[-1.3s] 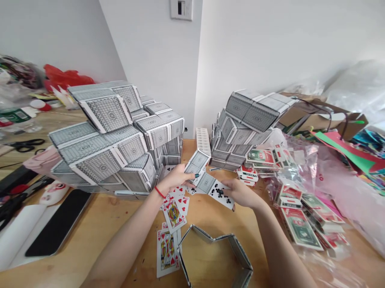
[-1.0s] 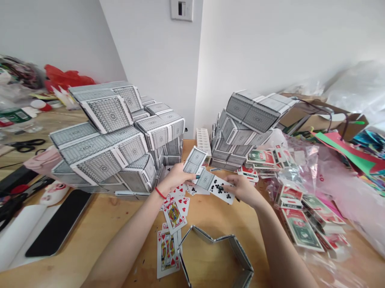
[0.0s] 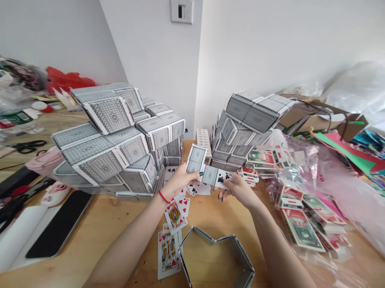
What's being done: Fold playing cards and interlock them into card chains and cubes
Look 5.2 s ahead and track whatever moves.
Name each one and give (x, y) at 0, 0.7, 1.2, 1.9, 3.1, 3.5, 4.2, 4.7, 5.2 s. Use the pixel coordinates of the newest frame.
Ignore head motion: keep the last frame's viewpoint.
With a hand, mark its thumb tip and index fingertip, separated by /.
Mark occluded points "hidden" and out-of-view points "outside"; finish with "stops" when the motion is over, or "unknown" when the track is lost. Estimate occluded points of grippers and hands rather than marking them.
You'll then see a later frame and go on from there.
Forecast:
eight of clubs card: (224, 178) (225, 178) (227, 176) (226, 177) (224, 178) (224, 177) (225, 186) stops
left hand: (203, 175)/(203, 166) (203, 172)/(205, 162) (205, 172)/(207, 164) (208, 180)/(204, 165) (206, 179)/(200, 164) (206, 179)/(201, 163) (205, 173)/(203, 163) (204, 172)/(202, 164) (207, 182)/(202, 166)
right hand: (220, 179)/(221, 183) (221, 179)/(224, 180) (221, 177)/(224, 177) (220, 181)/(222, 180) (217, 179)/(221, 179) (216, 181)/(217, 175) (213, 189)/(212, 170) (212, 190)/(211, 171) (210, 191)/(210, 171)

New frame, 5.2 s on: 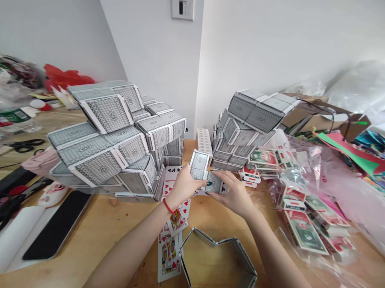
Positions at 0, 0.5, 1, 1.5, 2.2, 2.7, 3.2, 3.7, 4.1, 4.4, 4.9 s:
chain of folded, interlocked playing cards: (203, 171) (199, 169) (200, 171) (205, 173) (200, 168) (200, 169) (198, 165) (199, 166) (202, 168) (204, 171) (207, 173)
eight of clubs card: (224, 187) (221, 181) (221, 184) (215, 187) (219, 182) (220, 182) (222, 178) (221, 177) (222, 176) (225, 179) hidden
left hand: (209, 183)/(203, 166) (205, 178)/(200, 163) (204, 181)/(199, 163) (208, 186)/(204, 170) (203, 177)/(201, 165) (204, 178)/(203, 163) (205, 174)/(201, 160) (207, 174)/(202, 161) (209, 177)/(205, 164) (214, 181)/(209, 168) (212, 181)/(208, 169)
right hand: (211, 192)/(211, 171) (221, 177)/(220, 181) (218, 179)/(222, 185) (213, 183)/(217, 190) (219, 180)/(223, 185) (217, 179)/(223, 187) (225, 177)/(222, 179) (220, 176)/(216, 183) (221, 176)/(220, 187) (225, 176)/(223, 179) (227, 178)/(227, 192)

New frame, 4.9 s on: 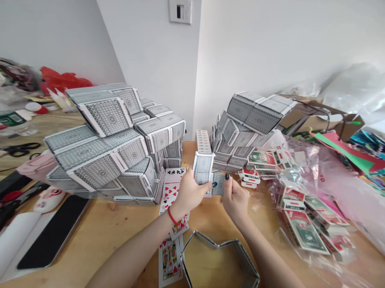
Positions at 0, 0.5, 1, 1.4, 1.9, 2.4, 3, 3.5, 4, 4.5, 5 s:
chain of folded, interlocked playing cards: (207, 174) (209, 173) (197, 163) (203, 178) (199, 169) (199, 176) (200, 178) (200, 178) (203, 181) (209, 185) (211, 190)
seven of clubs card: (201, 193) (201, 193) (201, 193) (211, 183) (222, 172) (219, 171) (219, 171) (219, 174) (221, 175) (225, 177) (223, 179)
left hand: (212, 182)/(208, 170) (212, 176)/(213, 169) (196, 169)/(193, 158) (194, 166)/(192, 163) (192, 164)/(192, 161) (192, 165)/(194, 160) (194, 167)/(197, 163) (195, 166)/(198, 161) (198, 168)/(202, 162) (201, 171)/(205, 173) (202, 176)/(207, 175)
right hand: (227, 179)/(227, 193) (231, 177)/(233, 196) (208, 187)/(210, 181) (214, 192)/(211, 189) (224, 175)/(225, 183) (223, 176)/(223, 175) (225, 173)/(223, 179) (222, 175)/(222, 184) (222, 176)/(226, 187) (222, 177)/(219, 181) (222, 180)/(218, 182)

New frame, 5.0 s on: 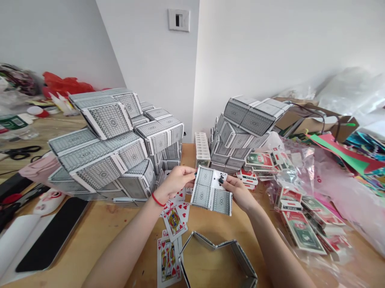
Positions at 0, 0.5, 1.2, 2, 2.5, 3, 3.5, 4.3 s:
chain of folded, interlocked playing cards: (209, 191) (207, 191) (210, 193) (213, 196) (213, 198) (207, 200) (206, 202) (211, 201)
seven of clubs card: (220, 180) (219, 179) (220, 181) (221, 183) (221, 186) (216, 188) (214, 190) (214, 185)
left hand: (201, 178)/(205, 177) (198, 177)/(204, 176) (201, 180)/(207, 179) (206, 185)/(211, 183) (206, 188)/(211, 186) (203, 181)/(204, 178) (204, 176)/(203, 180) (213, 195)/(210, 177)
right hand: (220, 182)/(217, 183) (221, 181)/(218, 183) (219, 184)/(218, 190) (220, 186)/(223, 193) (219, 188)/(227, 197) (214, 189)/(216, 198) (215, 190)/(214, 193) (212, 184)/(217, 192)

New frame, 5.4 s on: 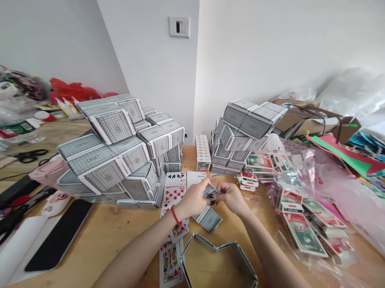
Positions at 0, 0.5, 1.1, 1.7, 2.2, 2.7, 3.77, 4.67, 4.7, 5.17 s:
chain of folded, interlocked playing cards: (208, 210) (204, 195) (195, 185) (188, 180) (188, 180) (189, 179) hidden (200, 188) (201, 188) (206, 197)
six of clubs card: hidden hidden (206, 200) (215, 189) (214, 188) (213, 188) (216, 191) (218, 191) (219, 191) (223, 186)
left hand: (209, 202)/(211, 194) (203, 186)/(201, 179) (190, 182)/(185, 170) (183, 174)/(185, 173) (187, 179)/(186, 171) (187, 179)/(186, 171) unknown
right hand: (211, 197)/(219, 199) (213, 183)/(213, 190) (206, 196)/(210, 185) (219, 192)/(221, 194) (218, 190)/(218, 195) (218, 191)/(217, 195) (216, 189)/(215, 195) (217, 187)/(217, 195) (218, 187)/(217, 195) (222, 186)/(220, 188)

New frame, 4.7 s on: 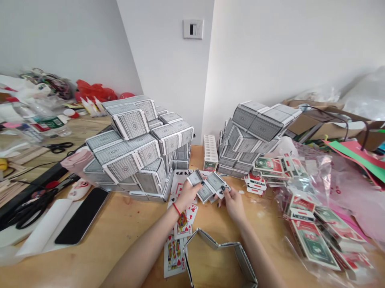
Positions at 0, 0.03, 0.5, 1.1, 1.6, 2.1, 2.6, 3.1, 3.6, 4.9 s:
chain of folded, interlocked playing cards: (206, 186) (207, 185) (212, 195) (205, 204) (204, 208) (202, 209) (202, 207) (201, 207) (202, 198) (197, 185)
six of clubs card: (223, 190) (224, 190) (229, 186) (220, 188) (211, 187) (209, 188) (204, 185) (202, 184) (193, 175) (186, 171)
left hand: (206, 185)/(206, 177) (207, 186)/(207, 177) (204, 184)/(208, 177) (209, 186)/(211, 182) (210, 188)/(211, 187) (210, 189)/(212, 190) (208, 188)/(209, 186) (208, 187)/(208, 186) (198, 177)/(198, 173) (191, 172)/(189, 168)
right hand: (223, 187)/(222, 194) (224, 186)/(223, 194) (228, 186)/(226, 188) (225, 186)/(222, 196) (213, 190)/(216, 195) (210, 192)/(215, 197) (208, 193)/(213, 204) (208, 193)/(215, 204) (215, 193)/(215, 185) (219, 192)/(218, 195)

